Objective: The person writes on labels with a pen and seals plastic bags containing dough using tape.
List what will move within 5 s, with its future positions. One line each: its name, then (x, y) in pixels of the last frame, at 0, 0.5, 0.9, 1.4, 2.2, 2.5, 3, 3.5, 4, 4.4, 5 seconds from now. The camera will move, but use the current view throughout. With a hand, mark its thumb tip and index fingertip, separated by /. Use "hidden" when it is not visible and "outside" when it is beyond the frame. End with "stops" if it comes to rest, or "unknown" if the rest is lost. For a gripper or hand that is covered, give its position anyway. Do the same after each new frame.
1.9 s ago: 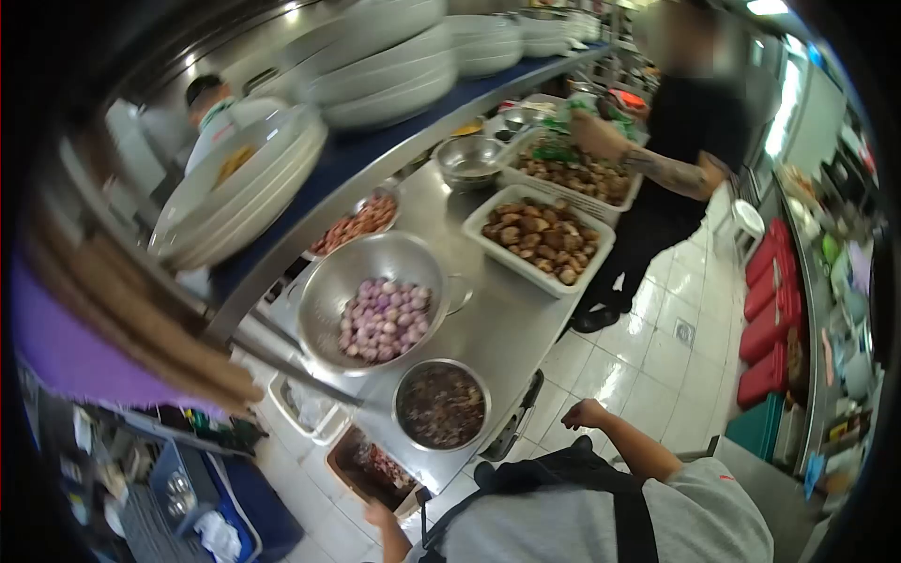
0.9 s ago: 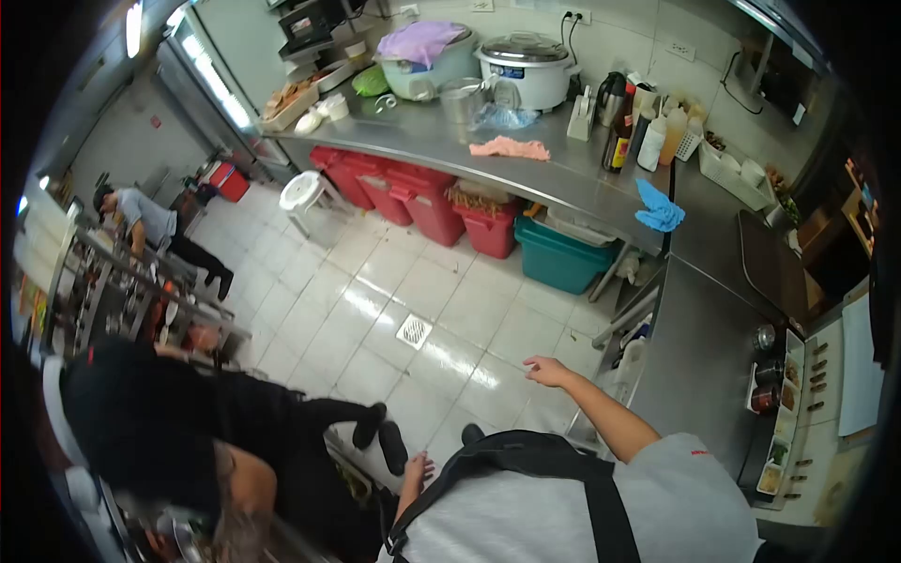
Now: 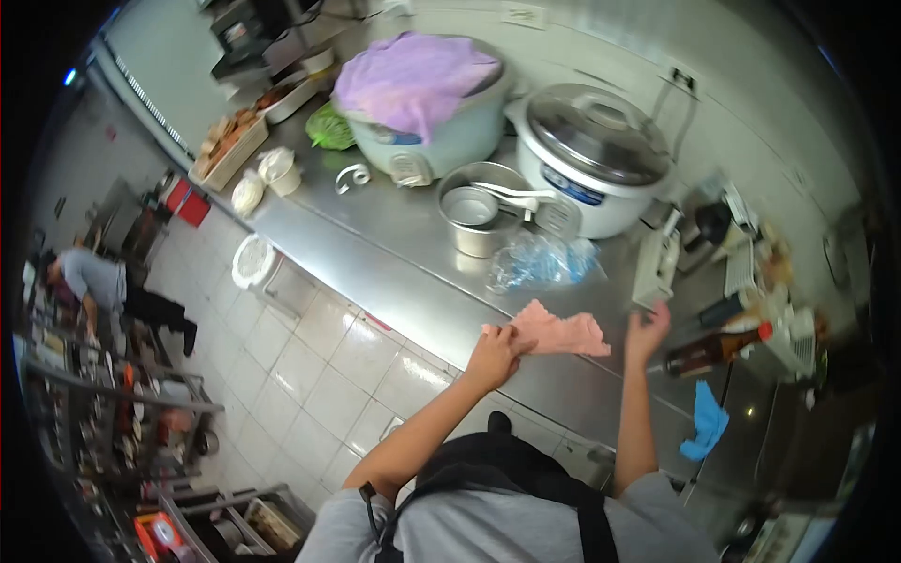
beige tape dispenser: (656, 265) (643, 281) (554, 319) (362, 225) stops
clear plastic bag of dough: (248, 194) (248, 194) (248, 194) (252, 192) (218, 189) (234, 200) (262, 212) (243, 136) (282, 212) (287, 221) (281, 225)
left hand: (517, 361)/(532, 342) (344, 365)/(351, 351) (253, 259)/(257, 251) (241, 184)/(235, 175) (196, 151)/(202, 143) (212, 176)/(223, 164) (251, 162)/(258, 166) (221, 87)/(227, 90) (277, 164)/(270, 171) (263, 196)/(282, 186) (272, 197)/(266, 197)
right hand: (626, 310)/(644, 298) (626, 303)/(658, 314) (558, 360)/(590, 354) (359, 264)/(377, 243) (210, 174)/(214, 165) (220, 172)/(224, 166) (258, 175)/(262, 176) (236, 107)/(242, 102) (271, 174)/(272, 178) (279, 177)/(283, 185) (259, 188)/(264, 195)

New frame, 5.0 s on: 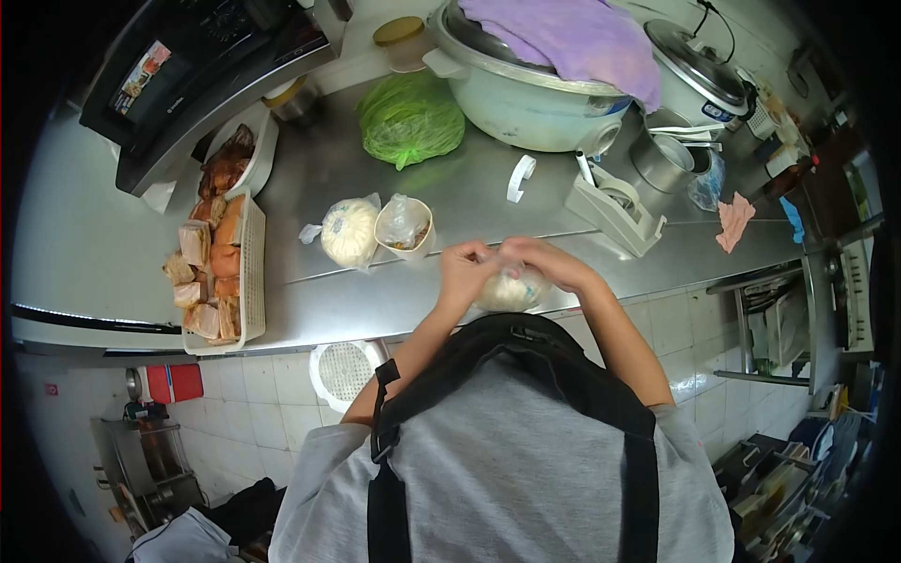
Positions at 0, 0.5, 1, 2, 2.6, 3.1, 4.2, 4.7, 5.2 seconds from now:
left hand: (501, 257)/(490, 265) (511, 263)/(477, 273) (512, 271)/(509, 260) (504, 279)/(503, 275) (503, 272)/(506, 270) (491, 275)/(490, 268) (514, 285)/(519, 276) (514, 274)/(520, 279) (502, 250)/(506, 238)
right hand: (499, 254)/(501, 261) (510, 252)/(514, 258) (521, 243)/(517, 230) (513, 296)/(511, 285) (527, 273)/(529, 262) (542, 277)/(538, 281) (529, 281)/(530, 274) (525, 277)/(528, 266) (522, 275)/(526, 270)

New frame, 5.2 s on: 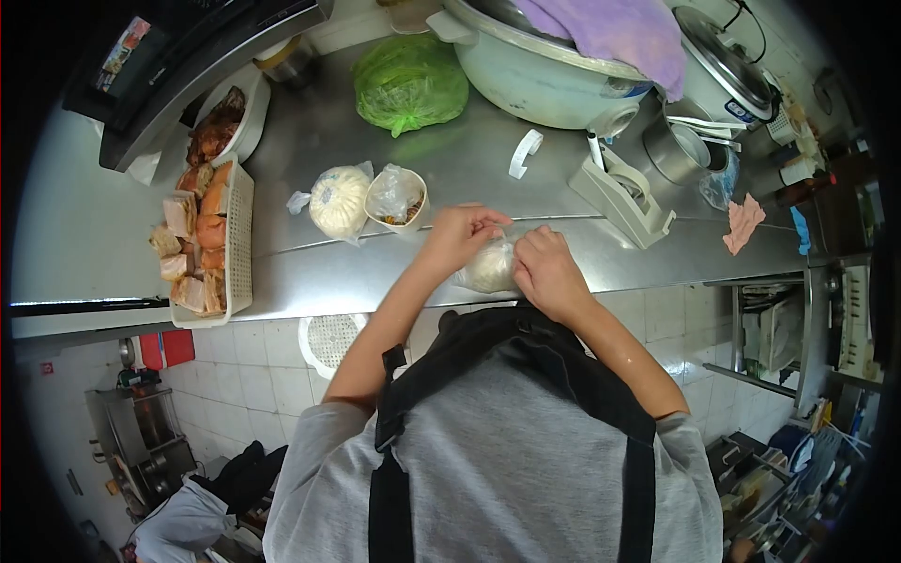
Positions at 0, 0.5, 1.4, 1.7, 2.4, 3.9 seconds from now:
clear plastic bag of dough: (490, 265) (500, 249) (512, 242) (512, 242) (518, 254) (500, 254)
white strip of labels: (525, 153) (525, 153) (537, 183) (542, 183) (520, 143) (520, 143)
left hand: (499, 234)/(505, 221) (487, 181)/(486, 164) (537, 173)/(537, 183) (536, 177)/(538, 187) (521, 239)/(515, 205) (515, 276)/(496, 214)
right hand: (519, 265)/(524, 260) (510, 238)/(513, 215) (542, 194)/(545, 186) (542, 191)/(548, 181) (529, 220)/(528, 218) (492, 243)/(503, 227)

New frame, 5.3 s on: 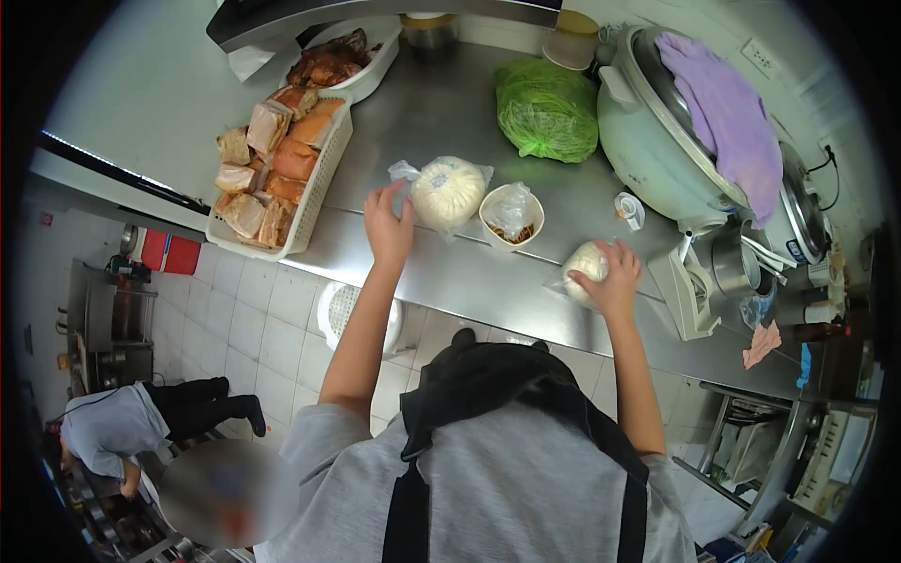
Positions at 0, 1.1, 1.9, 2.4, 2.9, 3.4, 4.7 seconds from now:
clear plastic bag of dough: (448, 193) (397, 231) (467, 304) (485, 291) (504, 301) (725, 90) (535, 307)
left hand: (410, 200)/(405, 183) (369, 180)/(358, 185) (461, 274)/(464, 269) (482, 275)/(476, 246) (488, 243)/(497, 247) (618, 138)/(640, 148) (536, 280)/(541, 276)
right hand: (575, 273)/(600, 241) (397, 236)/(410, 194) (531, 263)/(563, 243) (513, 286)/(514, 275) (583, 280)/(571, 272) (772, 252)/(761, 233) (559, 279)/(558, 275)

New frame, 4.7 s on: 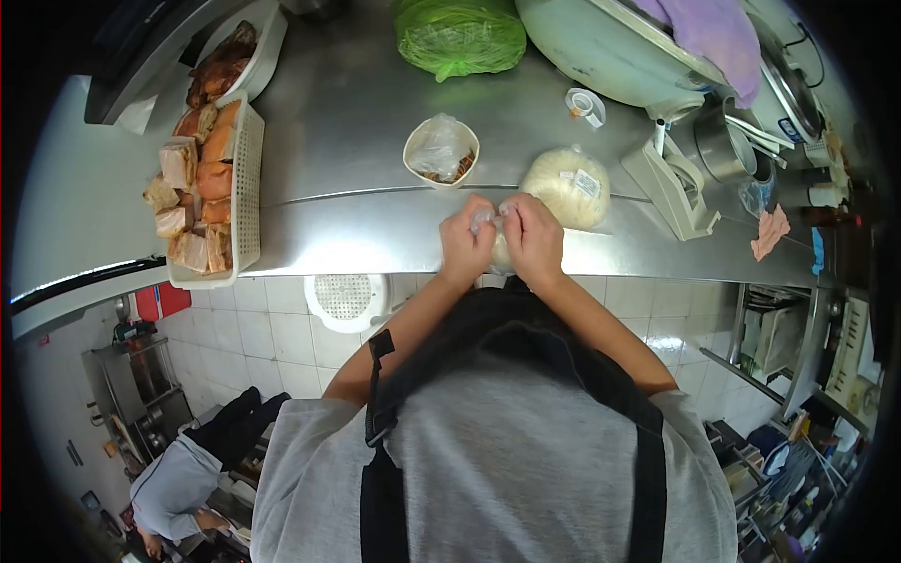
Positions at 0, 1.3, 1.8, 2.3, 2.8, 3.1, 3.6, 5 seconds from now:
clear plastic bag of dough: (497, 245) (610, 325) (610, 342) (549, 321) (532, 320) (532, 307) (549, 335) (510, 347)
left hand: (485, 219)/(489, 212) (505, 231)/(506, 217) (507, 238)/(503, 230) (495, 215)/(490, 205) (509, 213)/(498, 200) (515, 210)/(504, 202) (516, 242)/(528, 223) (499, 256)/(498, 245)
right hand: (509, 212)/(508, 207) (492, 211)/(478, 208) (489, 240)/(485, 168) (515, 250)/(520, 175) (524, 237)/(524, 207) (525, 230)/(528, 211) (523, 253)/(526, 252) (507, 242)/(491, 201)

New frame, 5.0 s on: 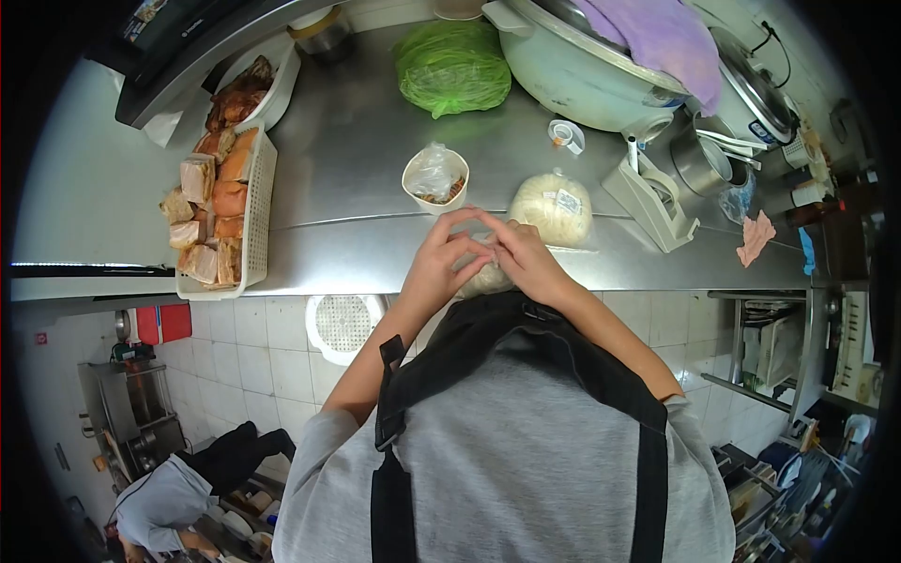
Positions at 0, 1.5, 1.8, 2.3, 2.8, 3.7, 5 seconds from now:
clear plastic bag of dough: (486, 274) (471, 269) (472, 271) (486, 241) stops
white strip of labels: (566, 137) (566, 137) (566, 137) (563, 134) (527, 153) (500, 218) (407, 226)
left hand: (487, 260)/(486, 249) (473, 260)/(480, 261) (460, 250)/(459, 251) (428, 229)/(424, 217) (495, 202)/(486, 179) (489, 225)/(478, 206) (389, 232)/(391, 226)
right hand: (495, 249)/(479, 212) (489, 258)/(493, 247) (484, 259)/(495, 249) (565, 146)/(568, 134) (521, 182)/(528, 171) (511, 228)/(512, 196) (500, 251)/(498, 246)

